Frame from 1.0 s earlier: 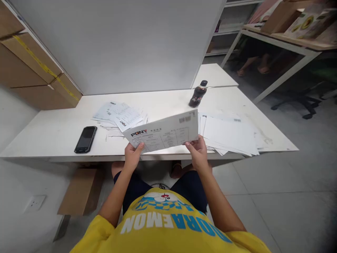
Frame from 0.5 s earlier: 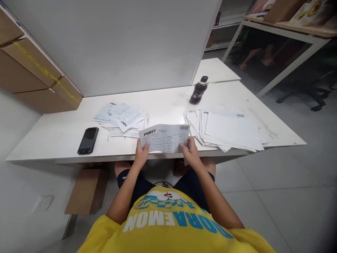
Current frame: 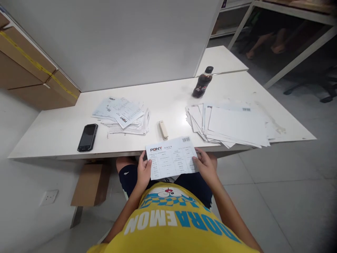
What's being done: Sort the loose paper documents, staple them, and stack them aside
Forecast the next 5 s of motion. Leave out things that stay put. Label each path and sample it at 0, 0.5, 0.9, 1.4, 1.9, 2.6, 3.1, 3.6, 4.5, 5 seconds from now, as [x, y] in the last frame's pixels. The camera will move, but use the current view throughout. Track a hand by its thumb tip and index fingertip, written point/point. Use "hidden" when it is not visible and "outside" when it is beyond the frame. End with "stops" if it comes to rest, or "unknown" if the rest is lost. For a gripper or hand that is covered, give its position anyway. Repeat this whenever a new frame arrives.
printed PONY document set: [172, 157] [170, 147] [172, 146] [177, 150] [285, 123] [228, 113] stops
printed PONY sheet: [127, 113] [127, 113] [127, 113] [127, 113] [127, 113] [127, 113] [156, 139] [192, 139] hidden hidden
PONY sheet with blank white back: hidden hidden hidden hidden hidden hidden [127, 118] [127, 114] [187, 151] [178, 139]
left hand: [151, 159]/[145, 151] [157, 158]/[154, 150] [154, 160]/[154, 156] [159, 165]/[159, 154] [198, 152]/[205, 145] [134, 124]/[129, 116] [143, 149]/[152, 147] [131, 126]/[131, 122] [169, 157]/[169, 154] [155, 154]/[141, 146]
right hand: [193, 155]/[192, 149] [180, 141]/[177, 131] [169, 140]/[162, 134] [168, 170]/[163, 151] [262, 145]/[267, 133] [217, 129]/[222, 119] [172, 142]/[166, 140] [195, 151]/[199, 144] [195, 157]/[189, 150] [199, 150]/[200, 139]

